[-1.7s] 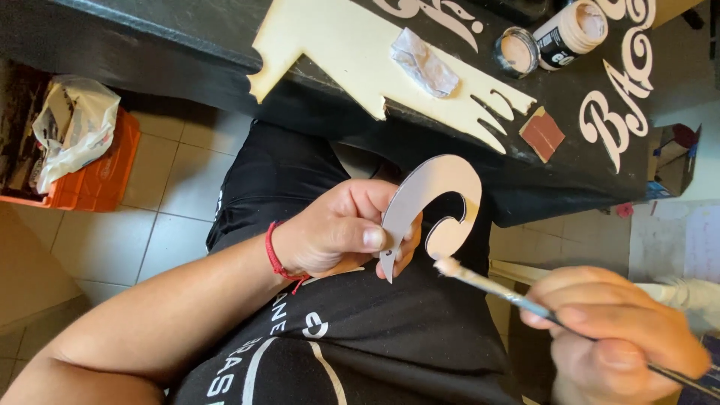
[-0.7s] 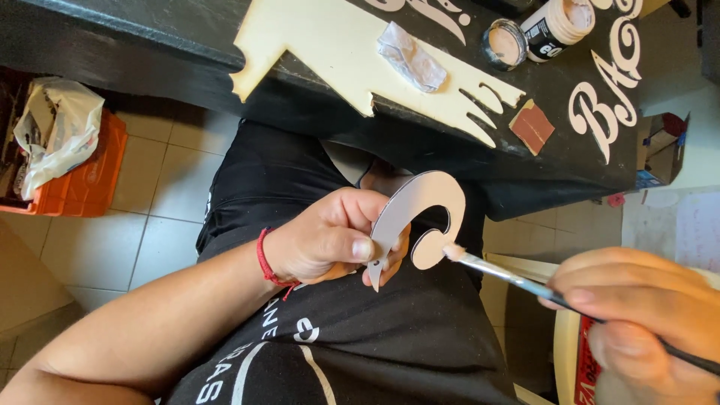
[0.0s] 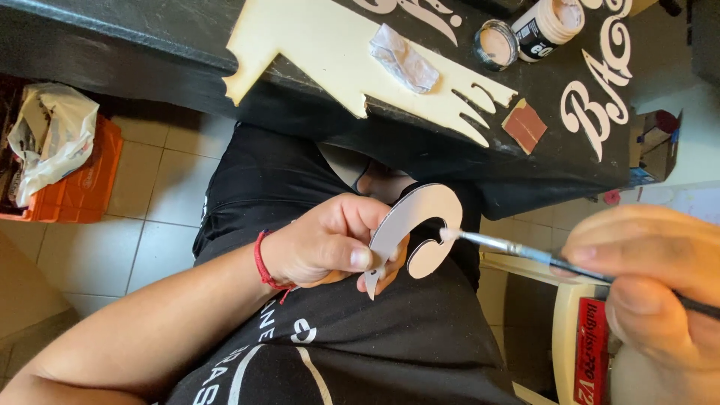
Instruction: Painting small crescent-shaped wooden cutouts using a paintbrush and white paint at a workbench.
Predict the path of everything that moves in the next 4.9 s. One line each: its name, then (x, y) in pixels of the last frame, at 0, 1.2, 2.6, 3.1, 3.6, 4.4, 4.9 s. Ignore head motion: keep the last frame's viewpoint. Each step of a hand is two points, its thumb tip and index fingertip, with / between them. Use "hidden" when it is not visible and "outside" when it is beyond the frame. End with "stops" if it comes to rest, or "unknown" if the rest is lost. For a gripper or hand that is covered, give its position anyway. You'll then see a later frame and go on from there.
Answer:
paintbrush with black handle: (568, 266) (599, 252) (583, 204) (574, 197) (581, 255) (505, 309) (510, 307)
curled C-shaped wooden cutout: (416, 206) (408, 213) (408, 232) (407, 219) (412, 200) (425, 204) (424, 204)
left hand: (369, 260)/(387, 266) (355, 262)/(373, 275) (357, 265)/(383, 280) (358, 256)/(381, 271) (374, 248)/(400, 252) (383, 248)/(406, 257) (384, 246)/(403, 256)
right hand: (635, 292)/(576, 255) (687, 296)/(641, 264) (656, 220)/(616, 208) (673, 199)/(628, 189) (658, 316)/(636, 273) (555, 312)/(524, 293) (557, 315)/(526, 291)

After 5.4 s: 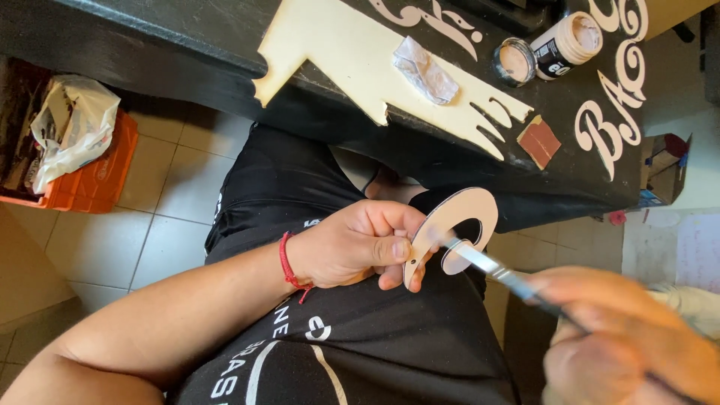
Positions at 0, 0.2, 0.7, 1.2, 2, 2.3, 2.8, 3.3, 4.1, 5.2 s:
paintbrush with black handle: (546, 304) (552, 300) (517, 323) (543, 309) (588, 284) outside (673, 327) (655, 292) (644, 258) outside
curled C-shaped wooden cutout: (449, 211) (450, 212) (450, 198) (453, 202) (445, 196) (435, 169) (554, 126) (553, 77) outside (650, 27)
left hand: (409, 251)/(425, 258) (408, 251)/(423, 260) (412, 244)/(431, 246) (415, 247)/(436, 251) (407, 235)/(428, 242) (433, 217)/(437, 223) (561, 159)/(555, 171) (576, 118)/(572, 117) outside (665, 13)/(650, 19)
right hand: (593, 340)/(569, 311) (588, 337)/(554, 289) (563, 335)/(543, 317) (601, 347)/(565, 322) (708, 336)/(639, 292) outside outside/(694, 347) (707, 327)/(680, 306) (695, 291)/(667, 276) (701, 223)/(701, 219)

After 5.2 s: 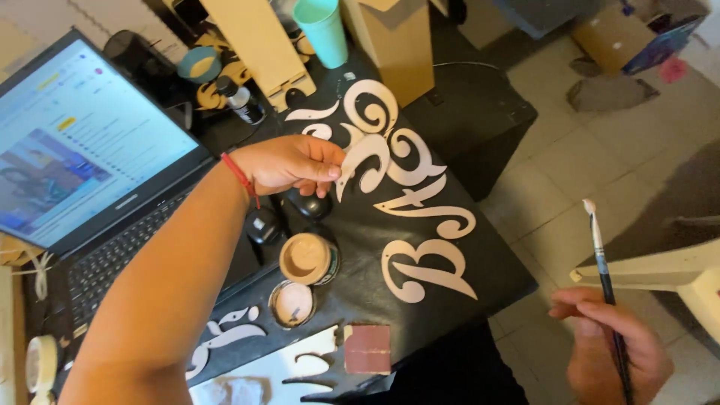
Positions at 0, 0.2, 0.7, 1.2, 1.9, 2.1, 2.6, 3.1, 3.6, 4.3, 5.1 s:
paintbrush with black handle: (608, 290) (584, 281) (551, 252) (524, 249) (526, 249) (528, 251) (524, 251) (523, 253) (443, 372) (329, 257) (335, 249)
curled C-shaped wooden cutout: (364, 152) (355, 167) (358, 173) (357, 172) (362, 179) stops
slim wavy crescent wooden cutout: (313, 114) (313, 114) (313, 114) (313, 114) (313, 114) (313, 114) (329, 109) (276, 140) outside outside outside
left hand: (340, 176)/(341, 179) (333, 186)/(331, 188) (336, 182)/(340, 182) (337, 174)/(349, 174) (312, 139)/(307, 158) (299, 115)/(283, 132) (321, 113)/(322, 107) (261, 115)/(271, 126) outside outside outside
right hand: (584, 315)/(581, 306) (560, 294)/(559, 285) (529, 268)/(529, 260) (502, 265)/(503, 260) (502, 261)/(503, 256) (503, 264)/(504, 259) (502, 264)/(500, 256) (500, 261)/(493, 254) outside/(448, 381) (309, 262)/(305, 261) (308, 257)/(315, 253)

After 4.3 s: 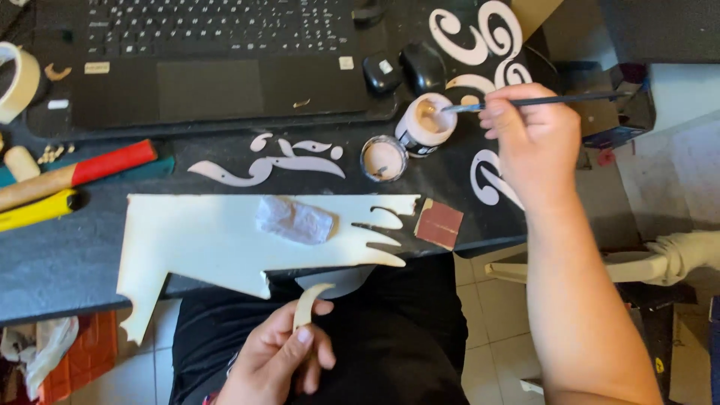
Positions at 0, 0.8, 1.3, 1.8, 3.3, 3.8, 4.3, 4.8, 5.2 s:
paintbrush with black handle: (529, 101) (508, 106) (551, 113) (493, 318) outside outside outside outside outside
slim wavy crescent wooden cutout: (304, 313) (311, 281) (304, 283) (341, 300) outside outside stops
left hand: (308, 326)/(329, 304) (314, 298)/(336, 299) (308, 309)/(331, 304) (344, 336)/(368, 338) outside outside outside stops
right hand: (493, 101)/(487, 100) (469, 104)/(474, 105) (528, 101)/(524, 109) (513, 335)/(514, 304) outside outside outside outside outside

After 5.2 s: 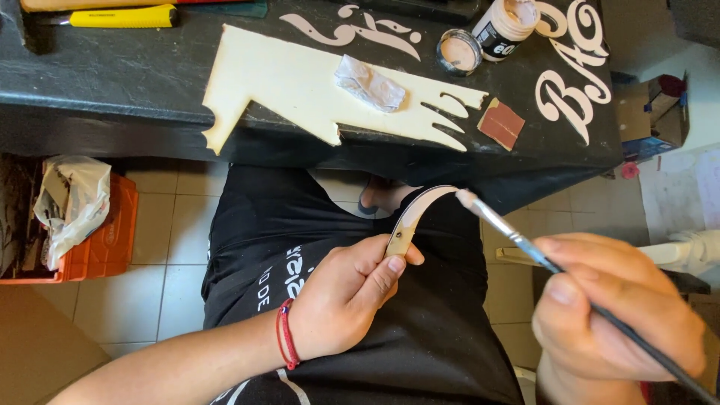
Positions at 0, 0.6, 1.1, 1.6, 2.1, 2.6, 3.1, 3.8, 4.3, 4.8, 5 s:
paintbrush with black handle: (565, 277) (556, 285) (567, 287) (493, 296) (509, 297) (530, 286) (492, 298) (526, 286) (525, 295) (536, 308) (502, 309)
left hand: (399, 259)/(419, 266) (400, 259)/(419, 266) (403, 258)/(422, 265) (404, 260)/(421, 267) (404, 259)/(422, 266) (405, 260)/(423, 268) (400, 257)/(413, 276) (403, 260)/(412, 282) (404, 262)/(413, 287) (394, 258)/(419, 258) (399, 255)/(411, 279)
right hand: (559, 274)/(584, 269) (534, 267)/(557, 264) (542, 265)/(561, 262) (491, 302)/(500, 295) (497, 300)/(511, 294) (510, 272)/(523, 268) (478, 294)/(487, 289) (507, 283)/(522, 278) (513, 291)/(513, 277) (542, 306)/(566, 317) (496, 324)/(519, 321)

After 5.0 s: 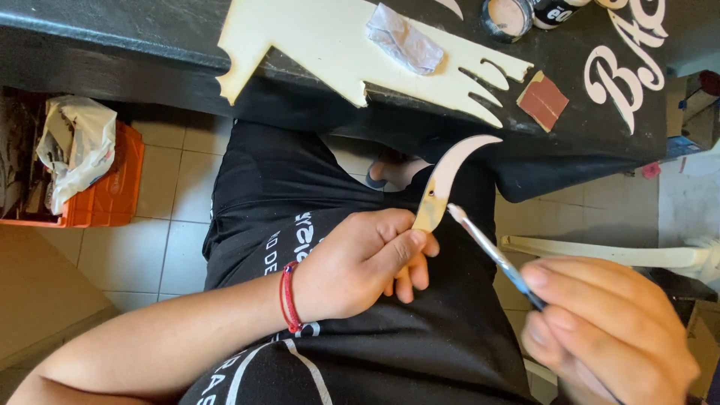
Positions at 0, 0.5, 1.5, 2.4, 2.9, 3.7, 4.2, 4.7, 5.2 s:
paintbrush with black handle: (538, 301) (496, 290) (487, 285) (520, 283) (554, 286) (515, 301) (493, 286) (551, 286) (513, 327)
slim wavy crescent wooden cutout: (439, 186) (442, 195) (440, 202) (445, 206) (444, 209) (448, 210) (443, 213) stops
left hand: (424, 232)/(433, 259) (421, 239)/(398, 267) (420, 247)/(393, 269) (420, 248)/(389, 271) (419, 251)/(386, 275) (420, 252)/(389, 275) (418, 258)/(390, 276) (419, 258)/(385, 277) (416, 253)/(384, 278)
right hand: (528, 316)/(558, 316) (482, 311)/(497, 298) (478, 312)/(488, 303) (520, 333)/(518, 303) (543, 316)/(541, 287) (508, 327)/(514, 306) (489, 324)/(498, 305) (528, 300)/(537, 280) (509, 347)/(521, 335)

